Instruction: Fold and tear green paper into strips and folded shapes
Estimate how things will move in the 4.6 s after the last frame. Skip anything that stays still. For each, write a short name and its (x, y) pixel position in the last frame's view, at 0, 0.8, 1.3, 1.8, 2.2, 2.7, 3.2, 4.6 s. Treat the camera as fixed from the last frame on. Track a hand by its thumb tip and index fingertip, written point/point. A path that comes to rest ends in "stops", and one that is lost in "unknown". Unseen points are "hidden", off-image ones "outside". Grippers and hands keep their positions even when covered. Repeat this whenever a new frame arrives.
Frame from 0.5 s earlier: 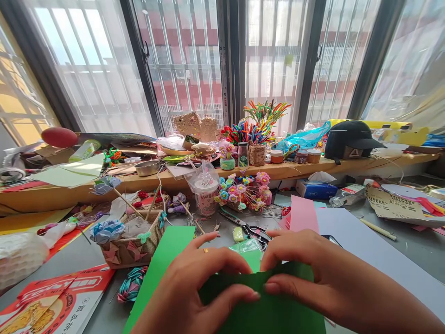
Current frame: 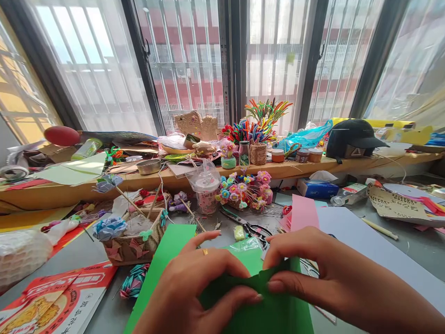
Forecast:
green paper half, creased and folded: (284, 304) (278, 301) (287, 299) (293, 266) (284, 235) (286, 248) (288, 254) (294, 257)
green paper half, flat strip: (222, 306) (218, 306) (217, 306) (206, 272) (210, 241) (212, 253) (212, 257) (218, 252)
left hand: (254, 287)/(245, 285) (250, 286)/(241, 287) (247, 284)/(238, 288) (188, 231)/(185, 218) (199, 212)/(195, 210) (201, 213)/(195, 210) (202, 212)/(198, 211) (197, 213)/(196, 209)
right hand: (270, 284)/(264, 280) (271, 287)/(267, 275) (275, 277)/(273, 267) (286, 206)/(275, 196) (289, 188)/(281, 183) (287, 189)/(283, 184) (284, 189)/(283, 191) (276, 193)/(272, 195)

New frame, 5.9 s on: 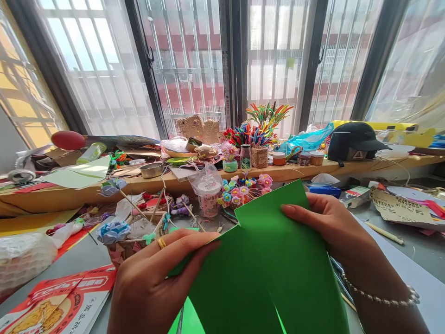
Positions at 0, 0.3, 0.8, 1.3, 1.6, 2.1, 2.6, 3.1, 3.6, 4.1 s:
green paper half, creased and folded: (293, 264) (301, 263) (299, 262) (297, 259) (296, 259) (291, 243) (285, 243) (289, 249) (286, 234) (289, 249)
green paper half, flat strip: (226, 288) (223, 277) (223, 265) (222, 267) (221, 267) (217, 251) (219, 258) (220, 258) (216, 237) (218, 246)
left hand: (213, 246)/(219, 243) (210, 232)/(203, 218) (206, 226)/(204, 222) (215, 229)/(207, 226) (214, 225)/(210, 223) (209, 222)/(200, 220) (207, 222)/(197, 220) (207, 222)/(196, 222) (211, 221)/(202, 216) (206, 222)/(199, 219)
right hand: (282, 208)/(279, 208) (290, 201)/(287, 200) (285, 198)/(284, 200) (286, 196)/(284, 193) (282, 196)/(280, 195) (286, 201)/(283, 203) (284, 204)/(279, 206) (281, 208)/(276, 210) (284, 202)/(280, 204) (280, 203)/(274, 203)

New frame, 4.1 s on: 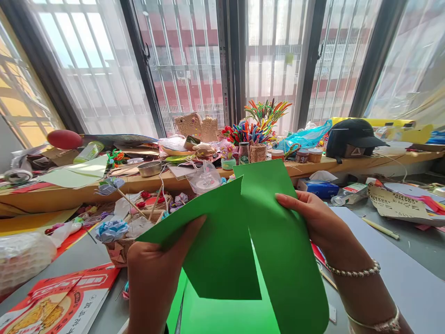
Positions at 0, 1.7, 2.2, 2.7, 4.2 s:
green paper half, creased and folded: (284, 245) (284, 239) (282, 238) (277, 228) (286, 226)
green paper half, flat strip: (213, 243) (212, 237) (210, 233) (208, 230) (200, 234)
right hand: (275, 199)/(270, 200) (277, 200)/(273, 201) (275, 201)/(272, 202) (278, 199)/(274, 197) (278, 193)/(273, 191)

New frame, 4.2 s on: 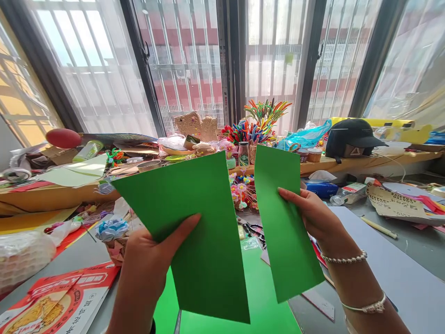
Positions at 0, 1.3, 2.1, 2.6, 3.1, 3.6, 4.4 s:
green paper half, creased and folded: (285, 225) (252, 266) (242, 281) (261, 300) stops
green paper half, flat strip: (200, 232) (208, 273) stops
left hand: (196, 215)/(191, 213) (236, 277)/(236, 273) (226, 267)/(229, 269) (242, 287)/(241, 292) (242, 289)/(237, 301) (241, 289)/(235, 303) (240, 285)/(232, 302)
right hand: (277, 192)/(273, 190) (267, 250)/(260, 236) (257, 306)/(245, 253) (256, 281)/(251, 268) (255, 280)/(252, 267) (257, 276)/(255, 277) (264, 267)/(264, 275)

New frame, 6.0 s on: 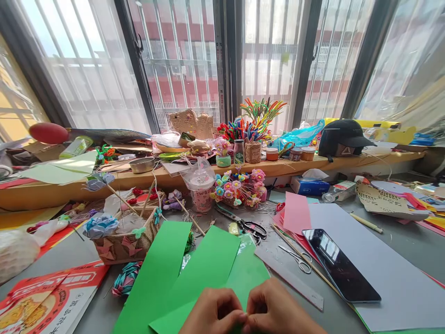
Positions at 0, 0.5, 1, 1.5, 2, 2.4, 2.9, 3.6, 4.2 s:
green paper half, creased and folded: (245, 331) (250, 317) (254, 330) (250, 328) (253, 322) (251, 327) (237, 319) (243, 300) (230, 271)
left hand: (246, 313)/(243, 326) (231, 289)/(224, 306) (247, 324)/outside (242, 312)/(239, 323) (230, 302)/(225, 317) (238, 300)/(239, 306) (229, 297)/(228, 312) (221, 277)/(216, 288) (233, 284)/(228, 280)
right hand: (243, 331)/(246, 332) (256, 301)/(267, 304) (258, 324)/(254, 328) (258, 301)/(254, 302) (261, 298)/(263, 306) (256, 302)/(256, 310) (263, 274)/(264, 283) (252, 270)/(267, 284) (248, 272)/(249, 275)

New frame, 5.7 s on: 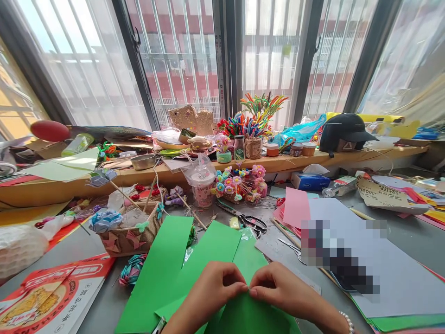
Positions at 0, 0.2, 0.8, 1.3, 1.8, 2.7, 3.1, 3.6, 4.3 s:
left hand: (247, 287)/(248, 293) (239, 287)/(237, 294) (235, 280)/(231, 290) (238, 294)/(236, 307) (243, 297)/(244, 307) (228, 283)/(229, 295) (234, 292)/(234, 303) (235, 292)/(235, 304) (238, 294)/(239, 305)
right hand: (254, 297)/(252, 306) (255, 299)/(253, 307) (252, 290)/(251, 291) (255, 300)/(255, 307) (257, 301)/(254, 310) (256, 292)/(253, 300) (266, 276)/(266, 286) (248, 295)/(247, 301) (262, 298)/(255, 301)

